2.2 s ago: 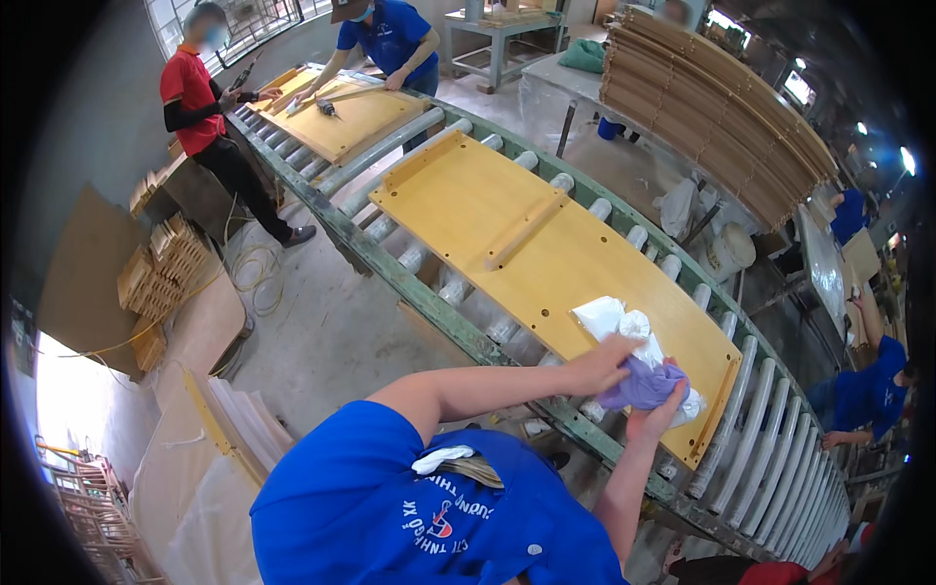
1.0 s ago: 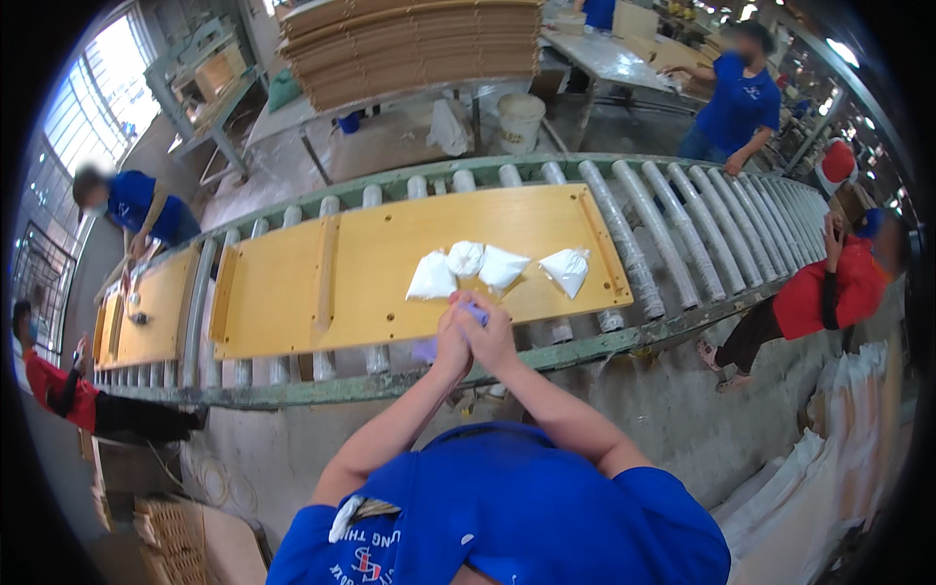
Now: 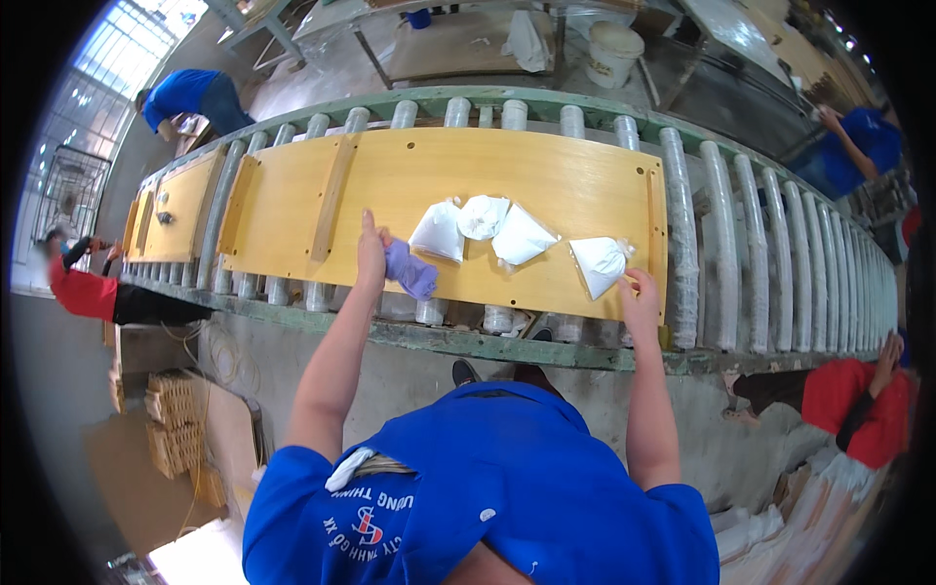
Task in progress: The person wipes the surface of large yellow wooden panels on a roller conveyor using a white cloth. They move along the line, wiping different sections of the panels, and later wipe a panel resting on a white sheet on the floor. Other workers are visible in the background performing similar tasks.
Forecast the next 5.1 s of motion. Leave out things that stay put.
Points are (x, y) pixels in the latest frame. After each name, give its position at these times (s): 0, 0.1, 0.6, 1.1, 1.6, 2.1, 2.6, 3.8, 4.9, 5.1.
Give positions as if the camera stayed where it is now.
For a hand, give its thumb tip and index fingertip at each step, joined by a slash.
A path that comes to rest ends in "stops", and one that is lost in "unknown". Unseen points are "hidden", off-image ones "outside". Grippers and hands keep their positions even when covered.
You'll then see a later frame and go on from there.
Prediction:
purple cloth: (409, 271) (422, 255) (449, 259) (451, 298) (481, 493) (508, 436) (499, 346) (472, 450) (480, 398) (507, 386)
white plastic glue bag: (437, 231) (437, 231) (463, 228) (479, 311) (490, 374) (499, 418) hidden hidden hidden hidden
white plastic glue bag: (481, 216) (481, 216) (494, 217) (471, 242) (452, 459) (505, 405) (518, 327) hidden hidden hidden
white plastic glue bag: (600, 263) (600, 263) (604, 263) (609, 282) (529, 428) (524, 378) (520, 321) hidden hidden hidden
left hand: (381, 212)/(386, 243) (424, 192)/(421, 219) (481, 238)/(458, 214) (459, 261)/(453, 261) (466, 470)/(468, 472) (519, 416)/(519, 419) (525, 336)/(523, 336) (474, 454)/(496, 423) (475, 385)/(483, 385) (504, 384)/(504, 379)
right hand: (621, 280)/(629, 271) (635, 278)/(642, 270) (618, 260)/(623, 249) (621, 273)/(624, 275) (559, 409)/(562, 403) (542, 369)/(544, 365) (537, 306)/(537, 303) (471, 440)/(464, 446) (604, 362)/(594, 371) (612, 362)/(601, 377)

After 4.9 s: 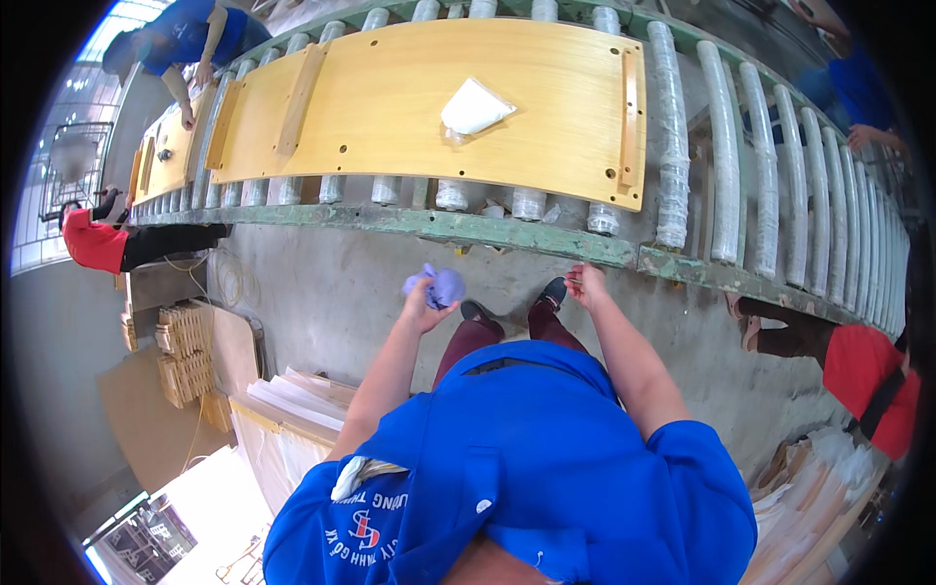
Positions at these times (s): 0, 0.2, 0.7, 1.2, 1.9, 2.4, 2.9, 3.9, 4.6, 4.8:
purple cloth: (437, 287) (463, 272) (360, 257) (365, 227) (350, 219) stops
white plastic glue bag: (475, 110) (475, 110) (475, 110) (475, 110) (475, 110) (474, 108) (572, 113) (616, 256) stops
small twisted white glue bag: hidden hidden (598, 299) (512, 253) (389, 207) (381, 199) (367, 214) (460, 194) (558, 263) (616, 266)
left hand: (431, 273)/(444, 275) (458, 270)/(462, 266) (344, 245)/(356, 254) (387, 214)/(375, 201) (379, 215)/(391, 211) (399, 206)/(390, 219) (377, 214)/(391, 231) (469, 205)/(449, 231) (542, 280)/(540, 280) (589, 295)/(589, 290)
right hand: (581, 257)/(570, 267) (590, 258)/(579, 274) (586, 304)/(581, 304) (498, 280)/(493, 257) (536, 182)/(544, 165) (488, 135)/(483, 109) (588, 126)/(588, 108) (538, 241)/(545, 222) (581, 262)/(565, 243) (616, 282)/(604, 263)

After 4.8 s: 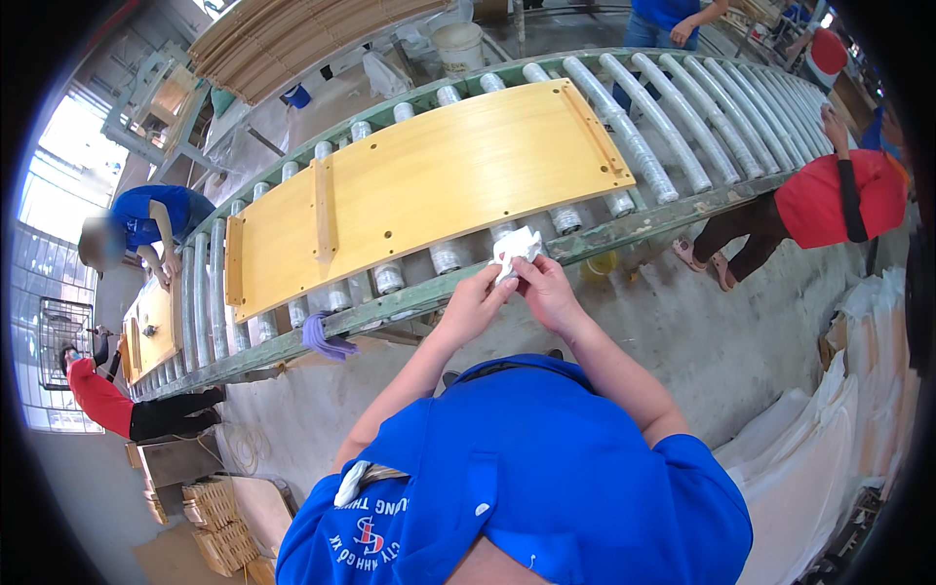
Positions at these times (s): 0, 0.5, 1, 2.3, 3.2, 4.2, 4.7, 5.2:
small twisted white glue bag: (515, 250) (552, 244) (560, 252) (548, 226) (517, 203) (506, 177) (618, 111) (604, 98)
left hand: (508, 282)/(510, 282) (545, 271)/(542, 278) (557, 279)/(559, 282) (550, 256)/(548, 254) (515, 234)/(511, 230) (498, 184)/(509, 196) (515, 164)/(506, 151) (519, 177)/(510, 159)
right hand: (519, 259)/(505, 252) (558, 250)/(533, 248) (571, 269)/(536, 255) (564, 250)/(544, 236) (527, 212)/(510, 199) (507, 191)/(495, 178) (621, 118)/(617, 113) (610, 100)/(605, 96)

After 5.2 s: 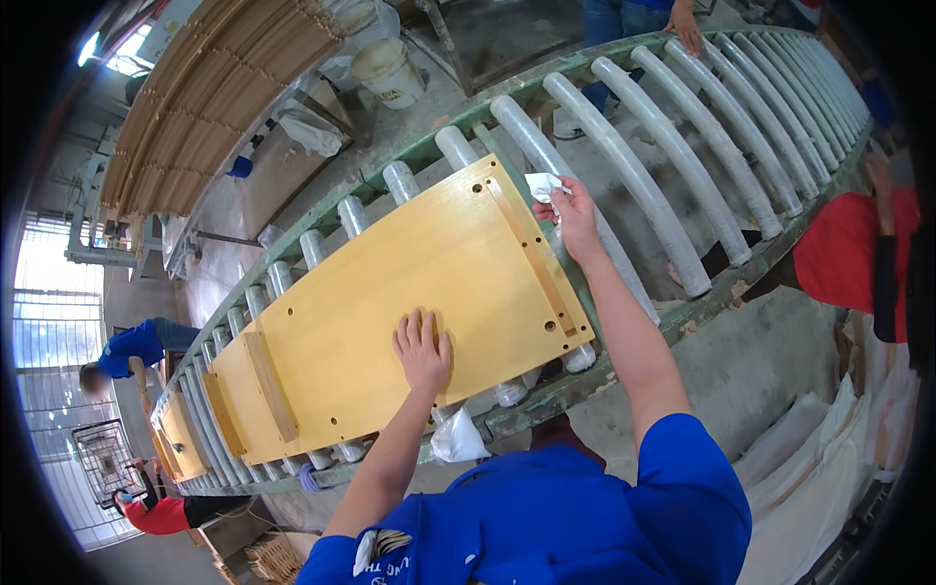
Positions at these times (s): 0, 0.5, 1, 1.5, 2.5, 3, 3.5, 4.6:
small twisted white glue bag: (544, 187) (514, 166) (501, 157) (500, 159) (543, 228) (550, 239) (585, 307) (530, 193)
right hand: (553, 191)/(546, 181) (517, 164)/(518, 154) (503, 158)/(503, 146) (503, 157)/(502, 148) (549, 227)/(548, 217) (556, 240)/(555, 229) (591, 310)/(591, 298) (534, 193)/(535, 184)

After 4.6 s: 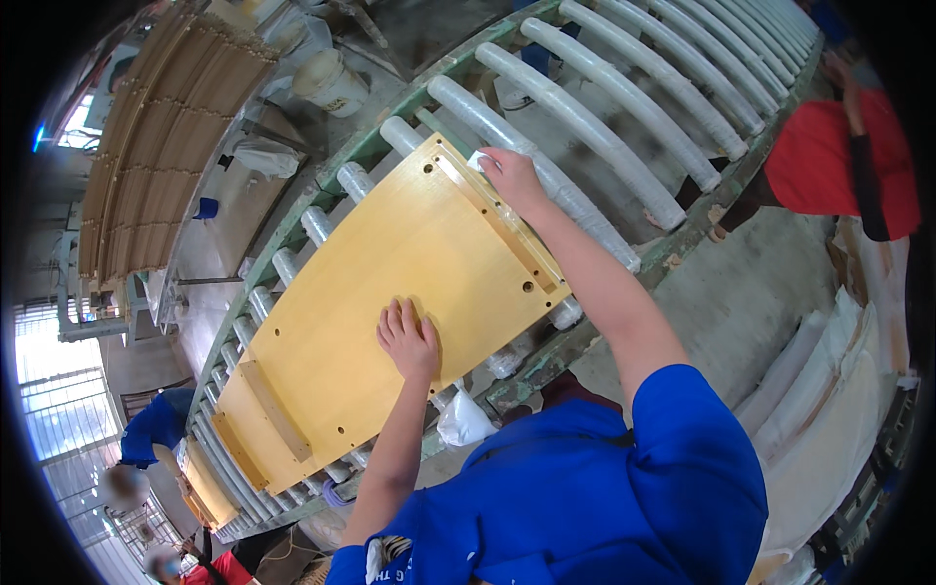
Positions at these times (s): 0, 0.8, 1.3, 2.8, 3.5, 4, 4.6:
small twisted white glue bag: (478, 161) (474, 184) (539, 256) (401, 481) (335, 455) (307, 488) (293, 523)
left hand: (425, 320)/(407, 301) (425, 321)/(407, 303) (424, 320)/(406, 300) (413, 494)/(428, 489) (334, 479)/(361, 472) (320, 510)/(332, 508) (304, 535)/(309, 524)
right hand: (482, 160)/(482, 152) (482, 185)/(484, 187) (546, 258)/(544, 255) (411, 489)/(393, 484) (328, 457)/(319, 452) (310, 489)/(304, 486) (296, 527)/(289, 523)

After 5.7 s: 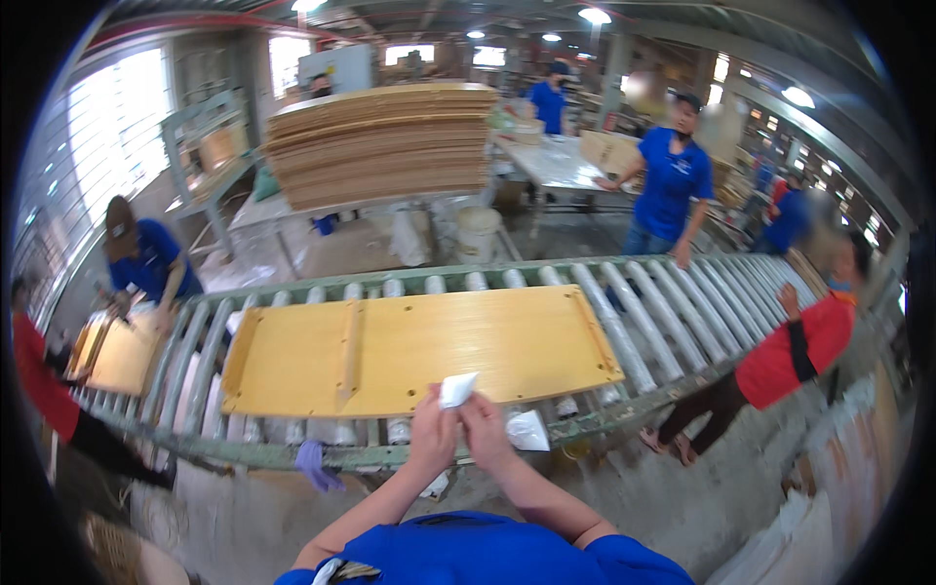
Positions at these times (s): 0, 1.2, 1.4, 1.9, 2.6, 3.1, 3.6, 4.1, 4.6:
small twisted white glue bag: (456, 390) (430, 353) (431, 352) (419, 330) (382, 311) (380, 310) (380, 319) (377, 364) (375, 391)
left hand: (450, 407)/(454, 394) (379, 405)/(376, 393) (330, 382)/(325, 374) (335, 376)/(326, 362) stops
right hand: (458, 400)/(442, 390) (437, 364)/(434, 354) (442, 359)/(440, 347) (425, 331)/(423, 320) (385, 306)/(386, 303) (383, 305)/(384, 307) (383, 314)/(384, 318) (381, 360)/(382, 363) (380, 389)/(382, 390)

